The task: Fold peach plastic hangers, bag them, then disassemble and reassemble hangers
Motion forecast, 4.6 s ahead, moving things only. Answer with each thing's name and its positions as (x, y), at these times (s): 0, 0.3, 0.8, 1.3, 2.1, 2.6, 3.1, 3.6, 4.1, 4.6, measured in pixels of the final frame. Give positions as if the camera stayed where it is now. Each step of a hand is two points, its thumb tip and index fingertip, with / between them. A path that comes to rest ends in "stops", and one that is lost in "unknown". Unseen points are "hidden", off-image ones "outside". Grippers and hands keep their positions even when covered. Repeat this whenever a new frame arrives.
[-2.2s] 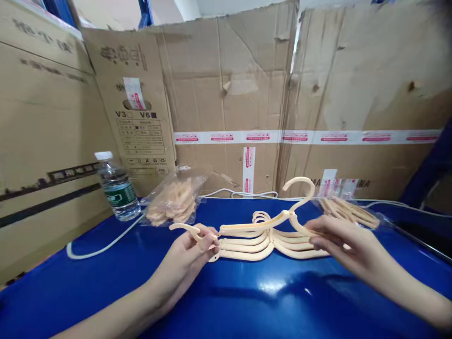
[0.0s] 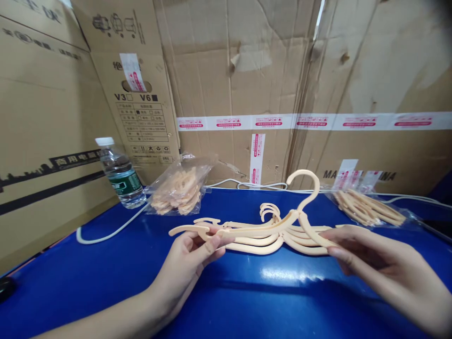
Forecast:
peach plastic folding hanger: (291, 218) (294, 216) (281, 249) (282, 245) (267, 210) stops
peach plastic folding hanger: (282, 239) (282, 239) (282, 239) (285, 237) (268, 206) stops
peach plastic folding hanger: (280, 233) (280, 233) (280, 233) (283, 231) (268, 202) stops
peach plastic folding hanger: (278, 225) (278, 225) (278, 225) (282, 225) (267, 198) stops
peach plastic folding hanger: (277, 218) (277, 218) (277, 218) (281, 219) (267, 195) stops
right hand: (330, 251)/(320, 237) (332, 244)/(327, 242) (329, 262)/(329, 267) (310, 262)/(300, 225) (302, 213)/(295, 192) outside outside (400, 206)/(383, 191) (294, 224)/(291, 213) (296, 226)/(291, 218)

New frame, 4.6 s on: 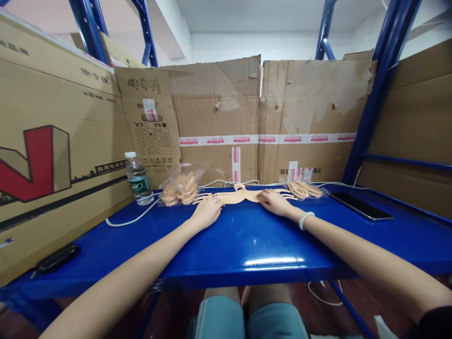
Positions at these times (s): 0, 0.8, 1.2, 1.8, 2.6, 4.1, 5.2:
peach plastic folding hanger: (244, 199) (245, 198) (252, 194) (255, 186) (244, 194) (241, 217) (242, 214)
left hand: (225, 211)/(224, 206) (228, 214)/(234, 212) (232, 213)/(236, 212) (223, 197)/(216, 196) (222, 196)/(222, 200) (233, 200)/(229, 200) (236, 212)/(235, 209)
right hand: (260, 201)/(258, 198) (262, 200)/(261, 203) (268, 200)/(269, 201) (269, 194)/(267, 195) (271, 198)/(269, 199) (250, 210)/(244, 212) (253, 218)/(245, 209)

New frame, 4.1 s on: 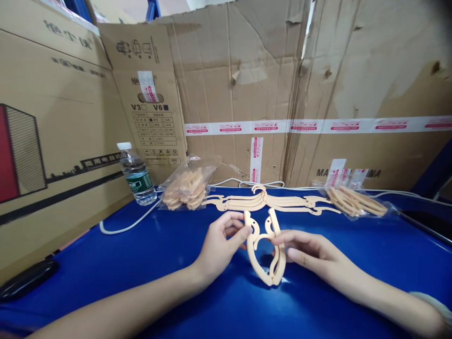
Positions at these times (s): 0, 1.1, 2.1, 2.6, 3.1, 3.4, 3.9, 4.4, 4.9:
left hand: (255, 227)/(247, 221) (260, 245)/(256, 237) (249, 252)/(258, 245) (247, 257)/(256, 248) (245, 256)/(256, 254) (247, 257)/(258, 254) (246, 256)/(258, 251) (244, 251)/(254, 248) (241, 243)/(248, 241)
right hand: (285, 251)/(271, 245) (293, 271)/(274, 243) (287, 271)/(269, 238) (283, 266)/(271, 234) (287, 267)/(271, 249) (287, 266)/(270, 249) (288, 266)/(269, 246) (311, 218)/(301, 205) (309, 218)/(304, 216)

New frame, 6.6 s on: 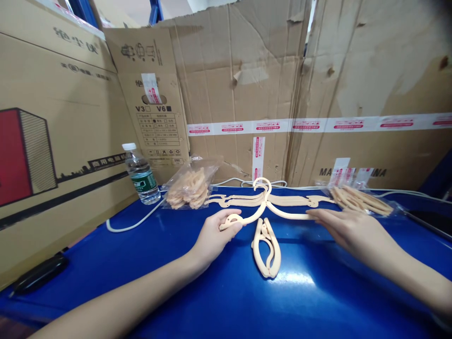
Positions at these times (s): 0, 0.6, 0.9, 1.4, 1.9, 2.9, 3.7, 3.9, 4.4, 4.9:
peach plastic folding hanger: (266, 203) (265, 197) (271, 222) (272, 256) (273, 258) (275, 248) (277, 246) (279, 247) (303, 237) (291, 248)
left hand: (245, 224)/(242, 214) (241, 220)/(239, 205) (246, 225)/(239, 206) (259, 234)/(253, 226) (262, 240)/(255, 228) (266, 259)/(273, 241) (268, 260)/(276, 242) (267, 266)/(278, 242) (268, 278)/(282, 258) (270, 289)/(281, 272)

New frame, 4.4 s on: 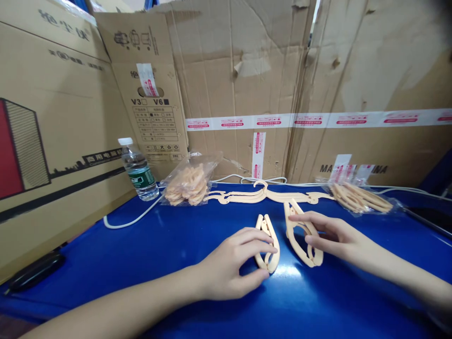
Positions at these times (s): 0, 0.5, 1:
peach plastic folding hanger: (304, 234) (293, 245) (290, 247)
left hand: (268, 275)/(283, 256) (269, 286)/(281, 269) (267, 282)/(277, 269)
right hand: (301, 236)/(286, 217) (300, 271)/(279, 229) (296, 279)/(277, 230)

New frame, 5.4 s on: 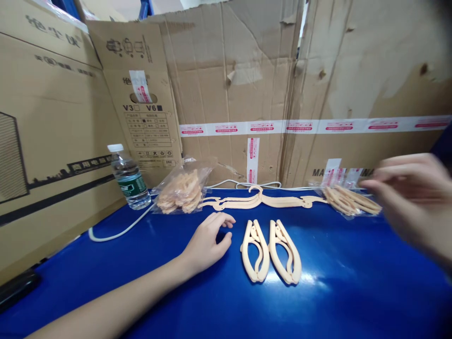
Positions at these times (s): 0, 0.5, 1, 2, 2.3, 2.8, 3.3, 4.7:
peach plastic folding hanger: (261, 201) (261, 201) (266, 205) (274, 199) (270, 204) (268, 205) stops
left hand: (227, 233)/(236, 226) (228, 232)/(236, 227) (230, 231)/(238, 227) (234, 220)/(224, 201) (233, 224)/(228, 202) (236, 225)/(240, 216) (235, 223)/(238, 214) (233, 222)/(237, 213)
right hand: (361, 182)/(360, 179) (300, 216)/(293, 202) (303, 216)/(297, 215) (317, 223)/(307, 219) (318, 229)/(305, 224) (320, 232)/(306, 226) (331, 228)/(304, 217) (316, 225)/(307, 207)

